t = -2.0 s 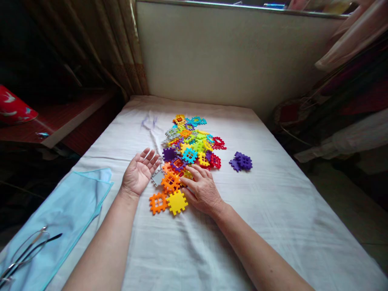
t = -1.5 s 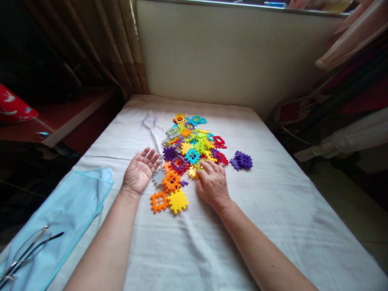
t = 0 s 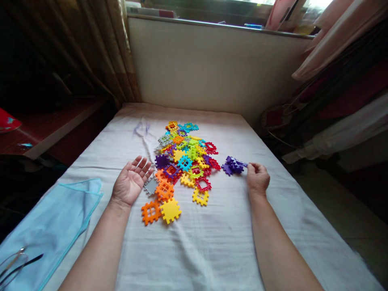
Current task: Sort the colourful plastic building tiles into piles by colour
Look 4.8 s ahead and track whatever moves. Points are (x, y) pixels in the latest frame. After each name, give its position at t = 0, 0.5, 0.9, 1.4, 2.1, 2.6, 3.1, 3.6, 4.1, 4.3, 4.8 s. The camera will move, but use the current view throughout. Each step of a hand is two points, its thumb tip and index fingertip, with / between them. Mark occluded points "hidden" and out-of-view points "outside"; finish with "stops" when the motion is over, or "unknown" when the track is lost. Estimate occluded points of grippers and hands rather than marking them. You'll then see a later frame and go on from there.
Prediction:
purple tile: (240, 164) (232, 165) hidden hidden hidden hidden hidden hidden hidden hidden hidden
purple tile: (206, 159) (206, 159) (206, 159) (209, 163) (220, 164) (236, 167) hidden hidden hidden hidden hidden
purple frame tile: (172, 171) (172, 171) (172, 171) (172, 171) (172, 171) (172, 171) (172, 171) (171, 168) (216, 167) (235, 169) (235, 170)
left hand: (132, 161)/(139, 158) (133, 161)/(139, 158) (132, 161)/(139, 158) (129, 167)/(134, 164) (122, 189)/(129, 178) (122, 193)/(129, 186) (123, 193)/(129, 186) (125, 193)/(132, 184) (125, 194)/(132, 185) (126, 194)/(132, 183) (126, 194)/(131, 181)
right hand: (249, 165)/(248, 165) (229, 165)/(228, 160) (219, 165)/(216, 163) (211, 166)/(210, 160) (224, 170)/(222, 168) (246, 172)/(249, 168) (210, 179)/(209, 169) (172, 180)/(169, 175) (215, 176)/(212, 172) (234, 180)/(232, 177) (234, 182)/(232, 176)

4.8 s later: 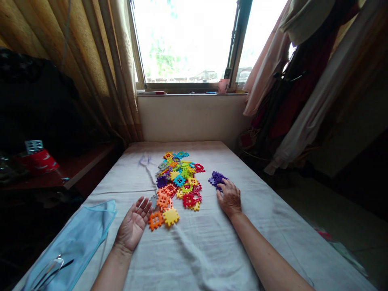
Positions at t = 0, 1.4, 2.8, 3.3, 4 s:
solid purple tile: (162, 182) (194, 195) (220, 188) stops
purple cut-out tile: hidden hidden (163, 189) (160, 188) (207, 177)
left hand: (138, 206)/(141, 196) (192, 194)/(193, 195) (146, 199)/(146, 196) (143, 201)/(144, 197) (143, 201)/(145, 198)
right hand: (219, 190)/(217, 186) (196, 195)/(193, 192) (186, 190)/(185, 187) (163, 189)/(163, 189) (208, 175)/(208, 175)

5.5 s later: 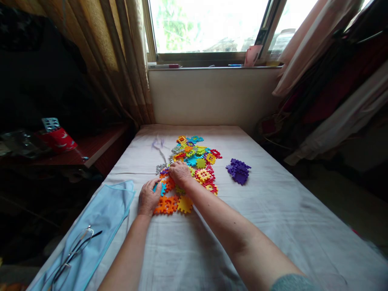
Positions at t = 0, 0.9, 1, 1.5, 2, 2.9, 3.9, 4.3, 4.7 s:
purple cut-out tile: (166, 171) (233, 165) (237, 167) hidden hidden hidden hidden hidden hidden
pile of purple tiles: (238, 171) (238, 171) (238, 171) (237, 169) (235, 151) (236, 144) (239, 145) stops
blue window tile: (159, 188) (160, 188) (160, 188) (160, 190) (160, 188) (161, 188) (167, 185) stops
left hand: (159, 184)/(161, 181) (160, 184)/(161, 181) (160, 184)/(161, 181) (160, 184)/(161, 182) (160, 184)/(160, 182) (161, 184)/(162, 181) (151, 191)/(151, 185) (160, 194)/(158, 187) (164, 197)/(164, 189)
right hand: (170, 171)/(169, 173) (234, 169)/(233, 167) (241, 172)/(239, 169) (229, 177)/(231, 165) (229, 155)/(231, 150) (232, 147)/(239, 140) (202, 205)/(198, 195) (201, 206)/(198, 196) (217, 196)/(212, 185)

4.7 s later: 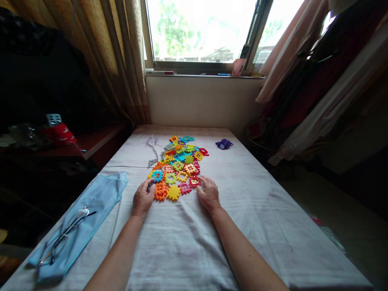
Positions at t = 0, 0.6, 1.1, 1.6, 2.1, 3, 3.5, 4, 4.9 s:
red frame tile: (195, 181) (195, 181) (196, 180) (212, 179) (213, 180) (213, 180) (213, 180) hidden hidden
red window tile: (185, 188) (185, 188) (185, 188) (185, 188) (187, 189) (189, 185) (215, 178) stops
right hand: (199, 187)/(196, 178) (193, 188)/(194, 179) (195, 186)/(195, 178) (211, 183)/(211, 177) (189, 192)/(182, 185) (187, 190)/(189, 181) (214, 180)/(221, 175) (203, 182)/(203, 176) (181, 180)/(183, 173)

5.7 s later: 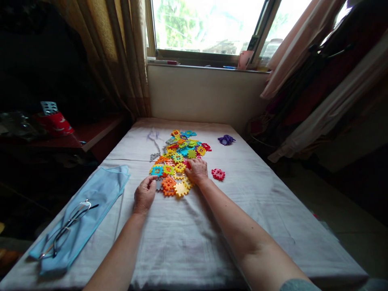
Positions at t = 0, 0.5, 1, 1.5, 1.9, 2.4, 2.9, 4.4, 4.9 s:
solid red tile: (189, 164) (215, 170) (217, 169) stops
red window tile: hidden (197, 165) (197, 165) (197, 165) (197, 164) (197, 168) (228, 169) stops
left hand: (154, 181)/(156, 178) (154, 181)/(156, 178) (154, 182)/(156, 178) (154, 182)/(157, 179) (154, 182)/(157, 179) (154, 182)/(157, 179) (155, 182)/(158, 179) (147, 169)/(149, 167) (149, 170)/(151, 168)
right hand: (186, 168)/(187, 163) (214, 173)/(215, 165) (216, 172)/(216, 166) (200, 173)/(200, 167) (196, 170)/(198, 164) (196, 175)/(196, 166) (227, 171)/(231, 167) (201, 167)/(198, 160) (199, 164)/(197, 164)

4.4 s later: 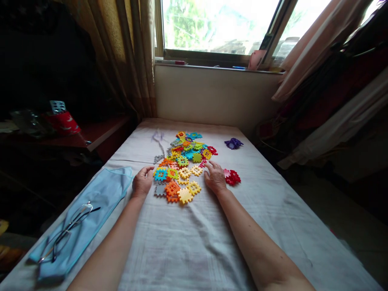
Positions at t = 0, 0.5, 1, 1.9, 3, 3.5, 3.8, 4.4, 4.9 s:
red cut-out tile: (204, 163) (203, 165) (221, 164) (224, 167) (224, 167) hidden hidden hidden hidden
red frame tile: hidden hidden hidden hidden (185, 165) (213, 162) (222, 169) stops
right hand: (206, 172)/(204, 164) (204, 168)/(202, 167) (221, 164)/(220, 166) (188, 166)/(186, 162) (189, 167)/(189, 166) (217, 160)/(214, 163) (224, 166)/(222, 169) (206, 158)/(204, 160) (183, 157)/(180, 153)

